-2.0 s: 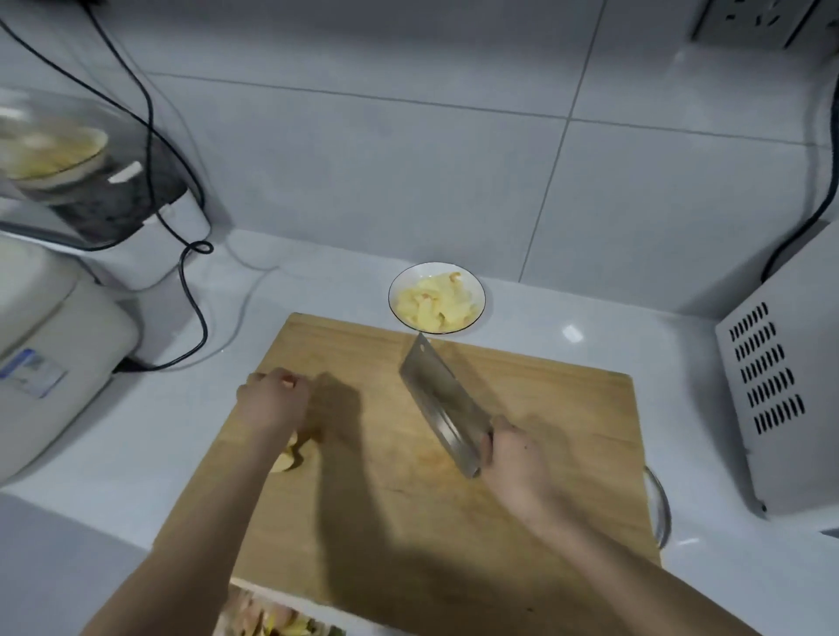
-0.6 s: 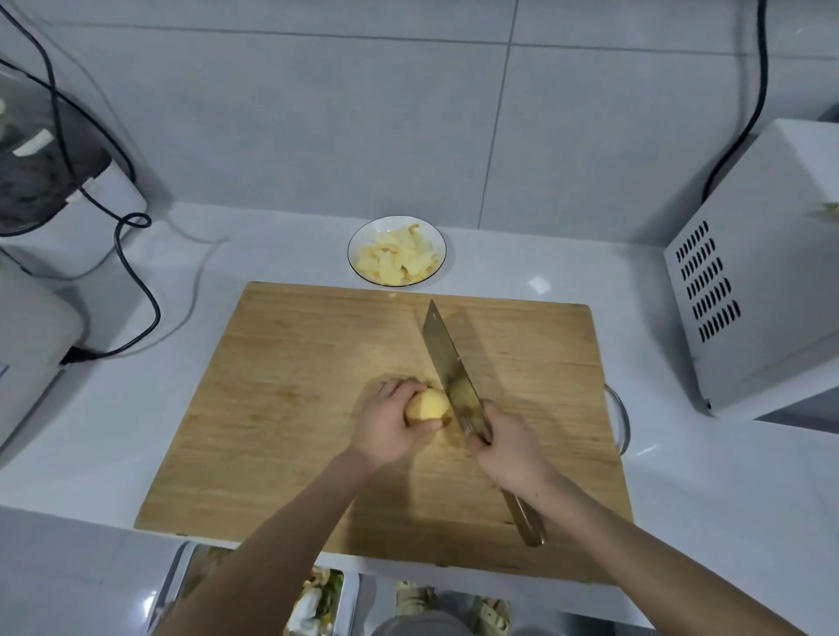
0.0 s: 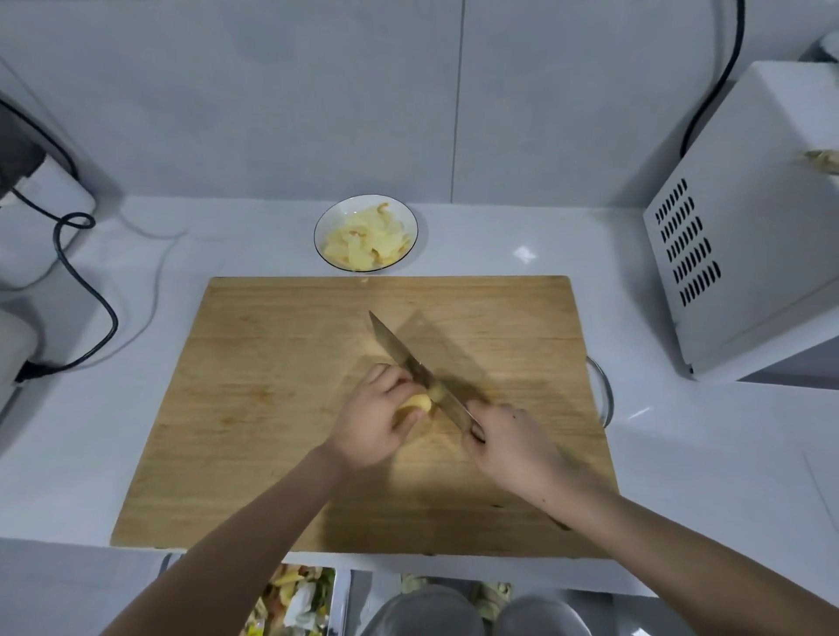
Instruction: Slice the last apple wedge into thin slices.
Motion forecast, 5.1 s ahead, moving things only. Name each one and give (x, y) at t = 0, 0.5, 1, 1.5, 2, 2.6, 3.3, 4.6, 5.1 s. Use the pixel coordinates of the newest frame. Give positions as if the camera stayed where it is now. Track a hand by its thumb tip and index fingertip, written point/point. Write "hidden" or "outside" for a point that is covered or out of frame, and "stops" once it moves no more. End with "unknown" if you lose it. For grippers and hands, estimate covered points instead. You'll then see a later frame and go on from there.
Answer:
steel cleaver with wooden handle: (437, 389) (428, 386) (428, 389) (428, 388) (426, 391) (422, 389) (419, 390) (425, 391) (427, 388)
right hand: (461, 424)/(466, 431) (450, 424)/(456, 429) (456, 431)/(461, 435) (459, 432)/(464, 439) (458, 437)/(457, 439) (453, 435)/(452, 439) (452, 438)/(448, 438) (444, 432)/(443, 432) (455, 436)/(466, 455)

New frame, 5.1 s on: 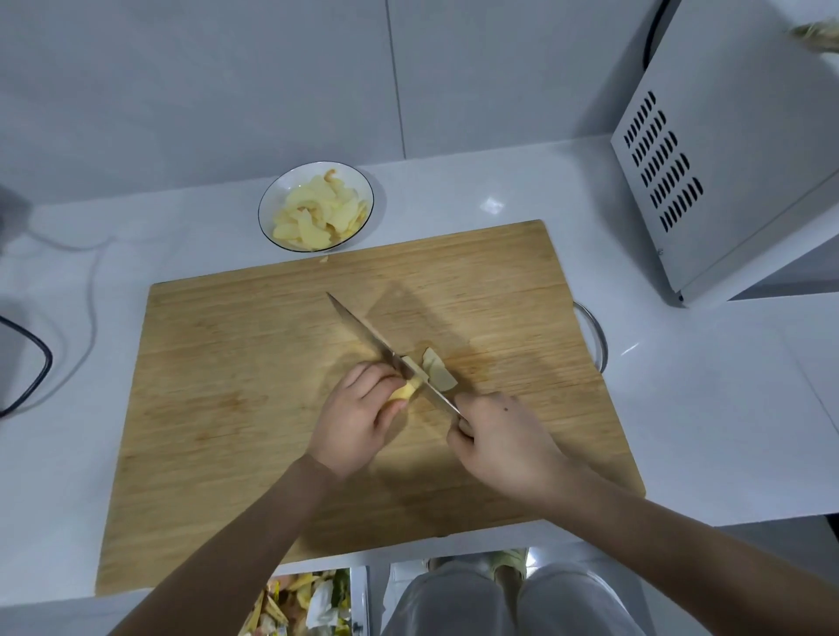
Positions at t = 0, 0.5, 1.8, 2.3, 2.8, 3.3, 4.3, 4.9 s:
steel cleaver with wooden handle: (409, 368) (410, 374) (402, 373) (404, 368) (409, 378) (398, 371) (386, 363) (392, 372)
right hand: (448, 414)/(463, 433) (448, 415)/(461, 427) (436, 413)/(445, 420) (432, 409)/(436, 415) (448, 420)/(464, 433) (434, 413)/(439, 424) (420, 406)/(429, 416) (432, 415)/(440, 429)

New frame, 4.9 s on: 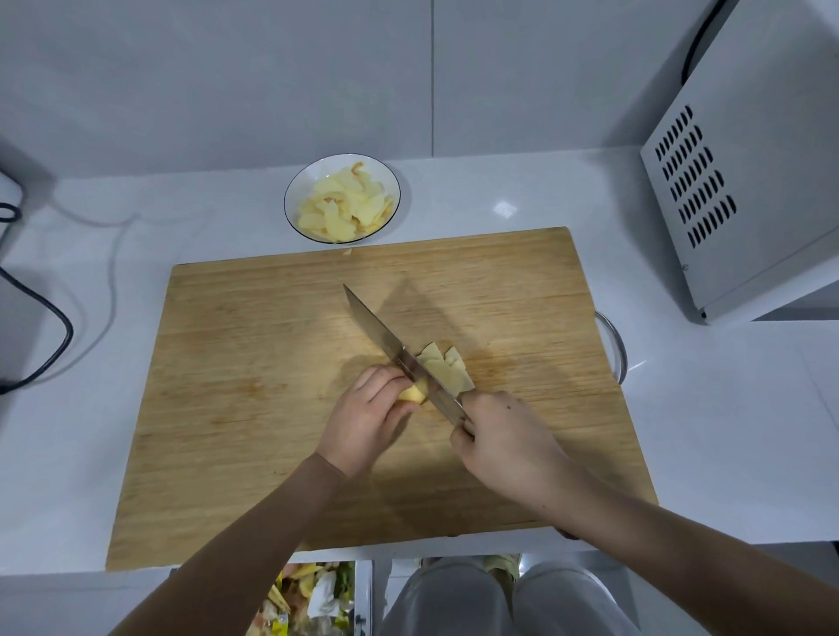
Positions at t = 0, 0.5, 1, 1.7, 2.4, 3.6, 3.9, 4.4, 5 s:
steel cleaver with wooden handle: (417, 370) (415, 362) (404, 365) (408, 367) (403, 364) (397, 364) (395, 364) (397, 366) (394, 359)
left hand: (416, 399)/(407, 384) (414, 398)/(404, 384) (413, 398)/(404, 386) (411, 398)/(401, 387) (409, 399)/(400, 386) (395, 392)/(392, 387) stops
right hand: (455, 415)/(462, 429) (450, 414)/(457, 427) (432, 407)/(435, 414) (444, 416)/(449, 424) (439, 413)/(446, 424) (432, 412)/(441, 424) (426, 413)/(432, 426) (435, 417)/(443, 434) (430, 413)/(438, 431)

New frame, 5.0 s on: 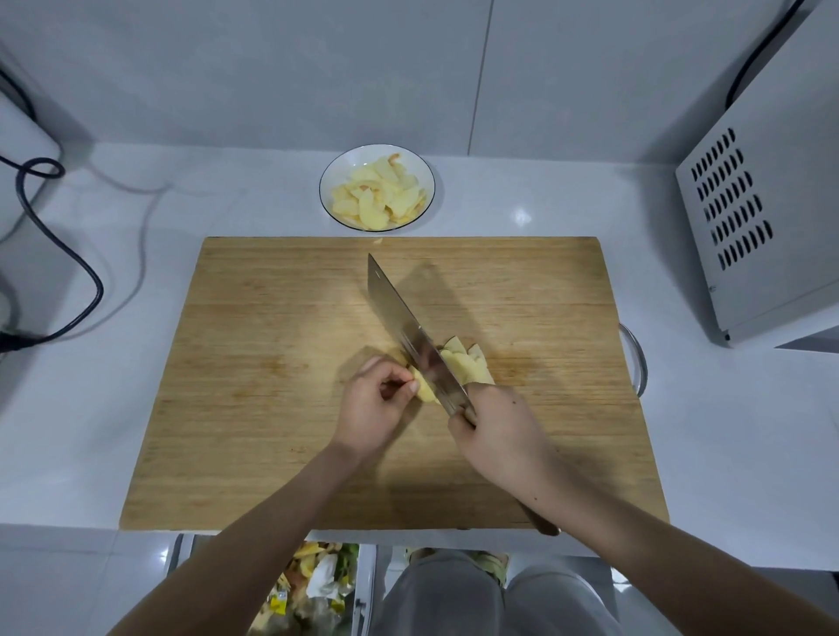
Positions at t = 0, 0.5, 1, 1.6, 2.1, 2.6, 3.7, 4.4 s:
peeled apple wedge / its slices: (425, 387) (423, 387) (424, 387) (423, 388) (424, 391) (424, 391) (423, 392) (447, 379)
right hand: (455, 406)/(463, 423) (443, 405)/(449, 418) (452, 407)/(460, 421) (456, 405)/(462, 420) (451, 406)/(459, 425) (440, 401)/(451, 419) (441, 401)/(448, 415) (472, 395)/(472, 374)

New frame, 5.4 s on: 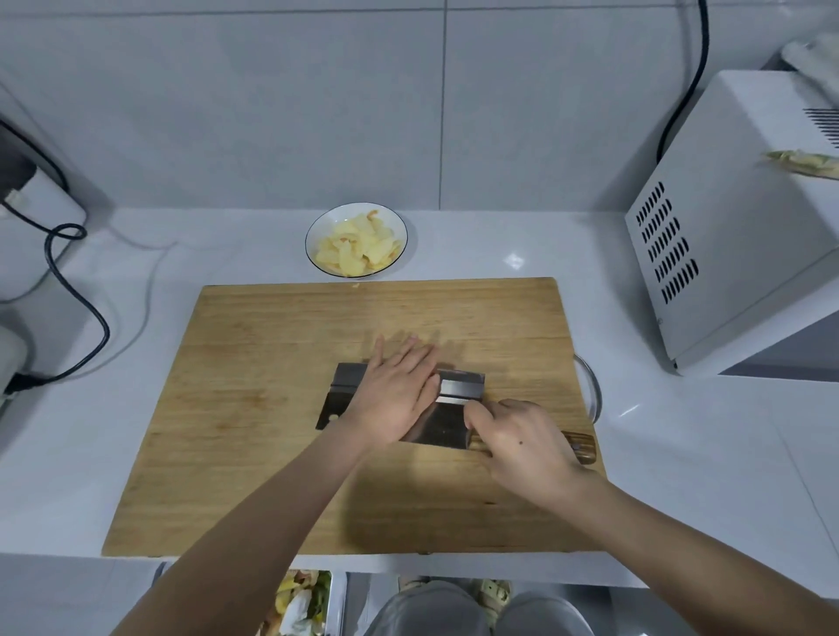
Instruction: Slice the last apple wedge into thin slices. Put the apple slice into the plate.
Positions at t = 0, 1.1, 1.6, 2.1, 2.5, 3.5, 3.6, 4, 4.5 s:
steel cleaver with wooden handle: (433, 409) (510, 395) (451, 406) (385, 372) (377, 277) (415, 230) (410, 230) (401, 241) (419, 230)
peeled apple wedge / its slices: (416, 409) (416, 409) (416, 405) (394, 383) (383, 281) (342, 220) stops
left hand: (436, 377)/(439, 345) (385, 396)/(369, 377) (419, 397)/(384, 370) (417, 381)/(381, 359) (404, 280)/(391, 271) (343, 197)/(348, 201) (343, 191)/(346, 194) (396, 190)/(391, 171) (369, 198)/(369, 191)
right hand: (501, 458)/(481, 429) (545, 434)/(536, 429) (489, 440)/(489, 414) (417, 431)/(412, 411) (407, 325)/(401, 322) (439, 246)/(440, 239) (435, 246)/(435, 239) (425, 250)/(421, 244) (450, 248)/(443, 240)

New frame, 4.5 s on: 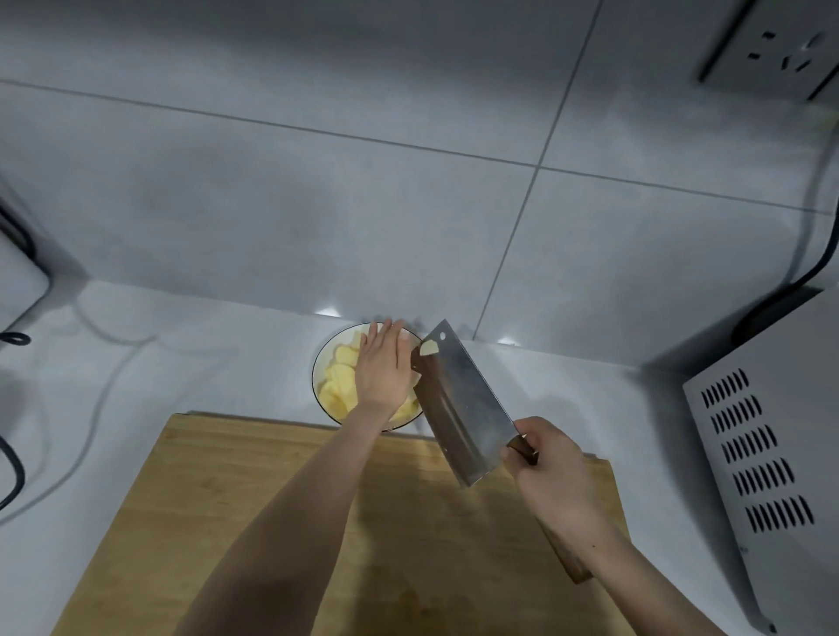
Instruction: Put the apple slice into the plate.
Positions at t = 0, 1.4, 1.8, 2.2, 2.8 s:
steel cleaver with wooden handle: (469, 413) (478, 431) (481, 491) (478, 529) (448, 535)
left hand: (401, 334)/(399, 318) (348, 351)/(353, 360) (363, 437)/(354, 453) (365, 444)/(367, 467) (374, 386)/(378, 395)
right hand: (508, 445)/(502, 438) (518, 469)/(518, 471) (533, 533)/(526, 523) (530, 574)/(528, 565) (517, 576)/(505, 540)

